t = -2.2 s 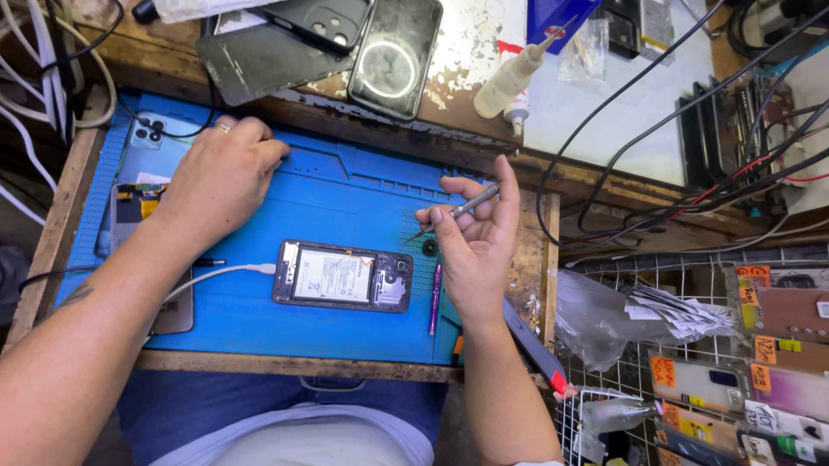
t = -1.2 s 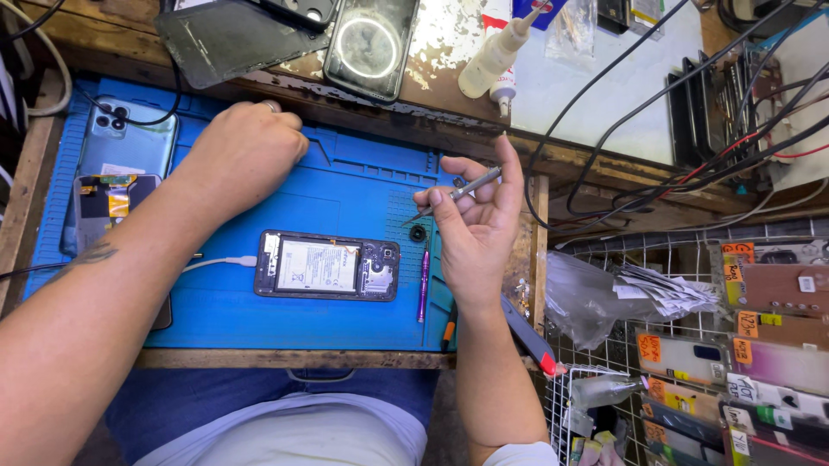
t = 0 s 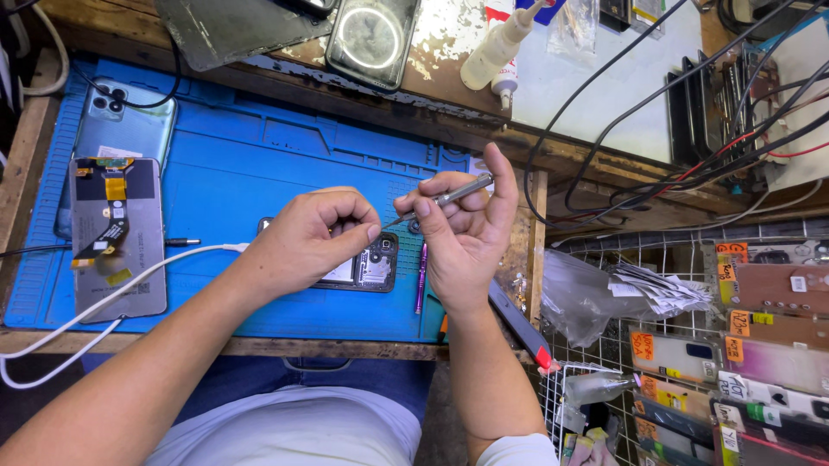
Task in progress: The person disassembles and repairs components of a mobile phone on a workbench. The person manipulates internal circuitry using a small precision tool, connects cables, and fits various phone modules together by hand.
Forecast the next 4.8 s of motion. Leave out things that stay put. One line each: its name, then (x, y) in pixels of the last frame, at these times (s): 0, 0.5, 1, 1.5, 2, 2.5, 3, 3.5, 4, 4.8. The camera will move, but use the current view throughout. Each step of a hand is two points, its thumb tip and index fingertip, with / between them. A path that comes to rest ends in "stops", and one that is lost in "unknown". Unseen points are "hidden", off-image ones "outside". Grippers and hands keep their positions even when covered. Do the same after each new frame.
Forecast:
silver precision screwdriver: (446, 199) (433, 200) (415, 204) (420, 239) (426, 249) (423, 252) (412, 255) (420, 254) (414, 255) hidden
left hand: (377, 232)/(374, 237) (371, 228)/(370, 239) (352, 232)/(353, 235) (375, 263)/(375, 256) (377, 265)/(395, 258) (373, 266)/(400, 253) (343, 295)/(363, 228) stops
right hand: (421, 203)/(488, 146) (407, 207)/(467, 149) (389, 222)/(432, 163) (398, 252)/(429, 214) (410, 256)/(433, 230) (408, 258)/(429, 237) (413, 265)/(418, 253) (410, 259)/(432, 257) (411, 257)/(428, 252) (412, 253)/(433, 247)

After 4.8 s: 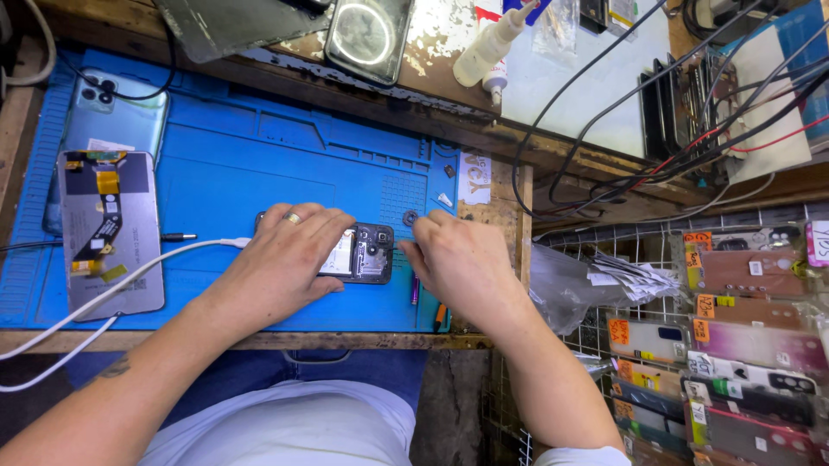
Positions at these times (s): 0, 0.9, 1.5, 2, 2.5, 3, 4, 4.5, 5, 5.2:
silver precision screwdriver: hidden (431, 221) (438, 223) (447, 225) (428, 227) (430, 228) (420, 227) (410, 223) stops
left hand: (337, 289)/(355, 221) (272, 148)/(265, 156) (280, 142)/(277, 139) (356, 224)/(354, 228) (358, 234)/(358, 241) (362, 234)/(361, 235) (368, 247)/(391, 235) (358, 241)/(380, 231) (364, 241)/(380, 226) (349, 271)/(359, 217)
right hand: (403, 247)/(424, 241) (433, 226)/(441, 223) (433, 229)/(442, 225) (436, 236)/(484, 204) (413, 241)/(462, 209) (414, 238)/(462, 207) (410, 236)/(426, 211) (402, 230)/(416, 204) (397, 232)/(406, 214) (394, 228)/(417, 221)

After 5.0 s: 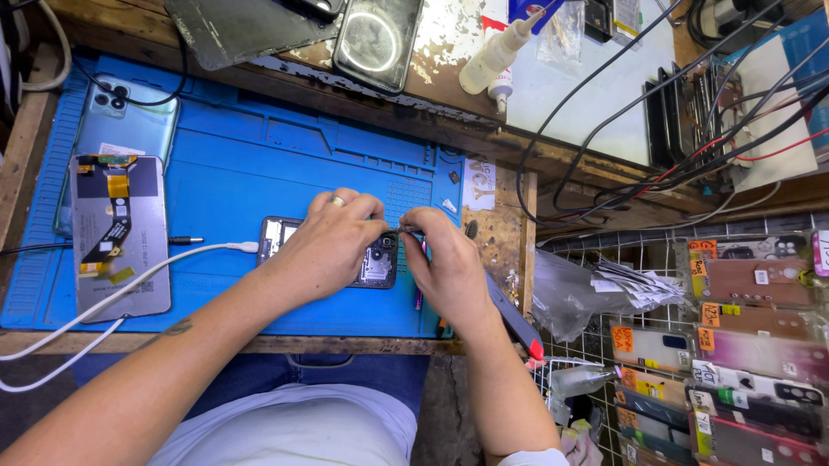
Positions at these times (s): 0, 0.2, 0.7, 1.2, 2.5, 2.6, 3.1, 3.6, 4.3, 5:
silver precision screwdriver: (409, 229) (410, 230) (408, 227) (402, 228) (421, 209) (417, 209) (413, 212) (425, 207) (450, 245) (445, 263)
left hand: (368, 245)/(384, 230) (353, 275)/(364, 221) (334, 292)/(353, 226) (337, 291)/(351, 226) (278, 154)/(273, 162) (283, 154)/(278, 158) (285, 151)/(279, 161) (288, 151)/(280, 150) (357, 257)/(360, 259) (361, 264)/(369, 272)
right hand: (401, 237)/(410, 219) (398, 233)/(421, 226) (402, 227)/(422, 223) (402, 232)/(412, 222) (414, 215)/(424, 208) (412, 213)/(424, 207) (407, 214)/(418, 209) (415, 211)/(427, 207) (429, 253)/(483, 223) (425, 273)/(487, 240)

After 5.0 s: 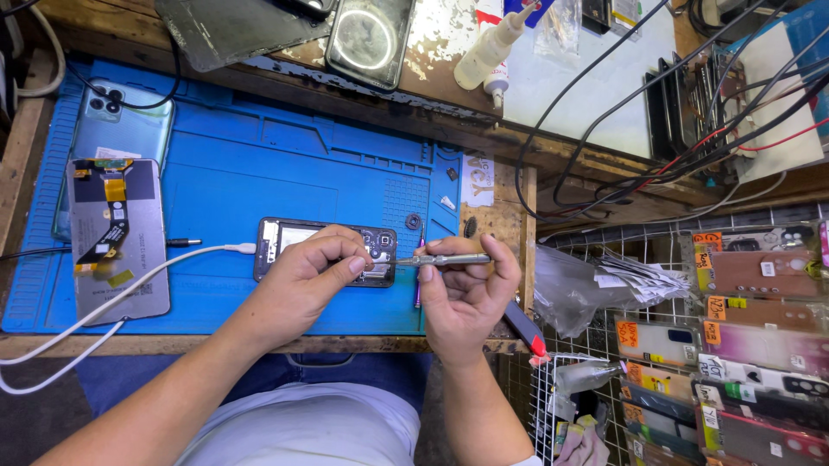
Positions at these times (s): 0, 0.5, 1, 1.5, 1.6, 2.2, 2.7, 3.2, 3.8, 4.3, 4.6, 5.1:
silver precision screwdriver: (446, 260) (441, 265) (439, 263) (441, 263) (444, 263) (446, 263) (432, 277) (404, 289) (413, 288) (418, 282) (415, 283) (386, 286)
left hand: (362, 263)/(370, 271) (361, 260)/(370, 265) (364, 264)/(371, 269) (367, 269)/(372, 274) (366, 271)/(371, 278) (369, 269)/(372, 274) (323, 272)/(324, 269) (319, 306)/(317, 300) (319, 310)/(314, 302) (321, 314)/(318, 305) stops
right hand: (425, 271)/(487, 236) (421, 274)/(481, 244) (422, 273)/(481, 242) (427, 272)/(486, 241) (429, 271)/(488, 238) (431, 272)/(486, 241) (416, 284)/(459, 253) (389, 300)/(423, 265) (401, 299)/(439, 267) (402, 292)/(441, 264) (400, 293)/(437, 266) (377, 298)/(406, 300)

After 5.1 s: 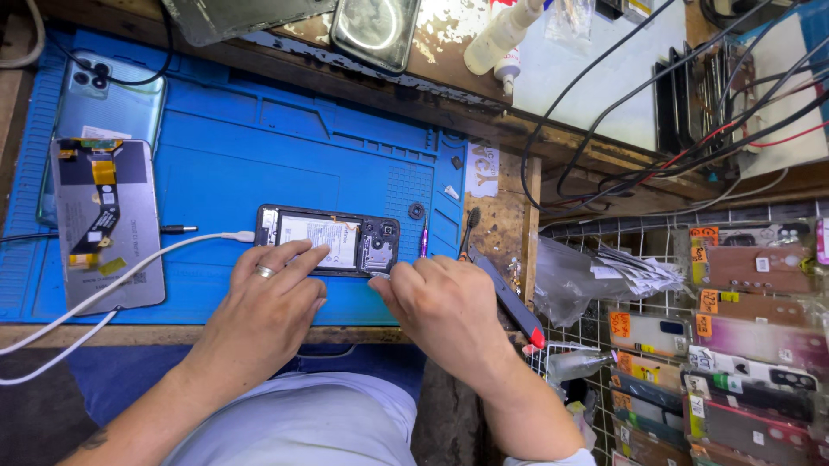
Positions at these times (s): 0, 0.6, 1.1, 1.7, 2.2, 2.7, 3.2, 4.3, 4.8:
silver precision screwdriver: (385, 276) (377, 271) (382, 270) (411, 274) (425, 287) (424, 299) (423, 286) (410, 280) (401, 276)
left hand: (320, 304)/(315, 298) (316, 306)/(313, 298) (323, 299)/(317, 292) (335, 291)/(336, 289) (342, 297)/(341, 295) (348, 297)/(354, 301) (366, 287)/(371, 283) (364, 295)/(387, 269) (341, 283)/(344, 222)
right hand: (376, 288)/(405, 290) (383, 283)/(392, 276) (384, 280)/(394, 270) (407, 284)/(435, 255) (415, 297)/(454, 275) (411, 311)/(459, 287) (413, 297)/(449, 271) (405, 285)/(415, 272) (403, 290)/(420, 280)

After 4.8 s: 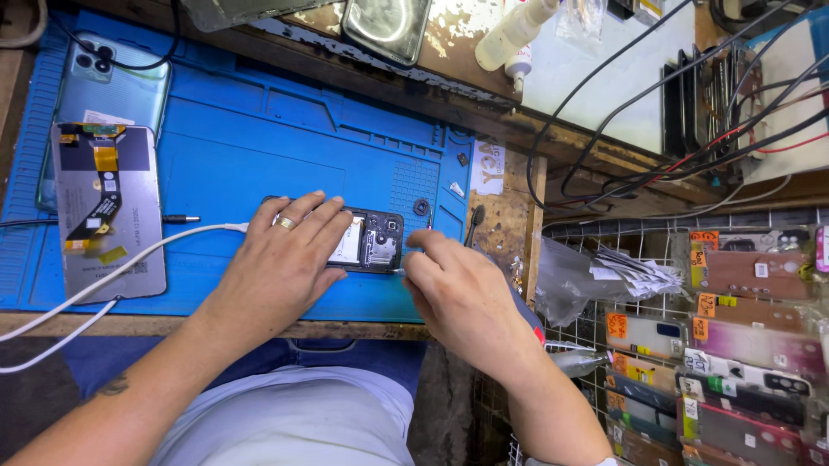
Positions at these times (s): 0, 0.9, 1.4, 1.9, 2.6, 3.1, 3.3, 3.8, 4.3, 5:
silver precision screwdriver: (403, 272) (398, 272) (442, 256) (430, 266) (429, 265) (447, 264) (459, 265) (454, 258) (446, 263) (431, 223)
left hand: (342, 277)/(346, 216) (341, 277)/(342, 222) (266, 149)/(277, 130) (256, 127)/(251, 133) (261, 119)/(252, 116) (281, 133)/(273, 129) (334, 202)/(328, 190) (380, 251)/(384, 232) (368, 258)/(368, 243) (381, 235)/(402, 212)
right hand: (404, 286)/(422, 277) (398, 286)/(418, 282) (439, 263)/(452, 257) (424, 270)/(436, 265) (423, 270)/(437, 267) (443, 270)/(457, 270) (449, 270)/(479, 269) (443, 265)/(498, 245) (429, 271)/(481, 245) (419, 228)/(440, 207)

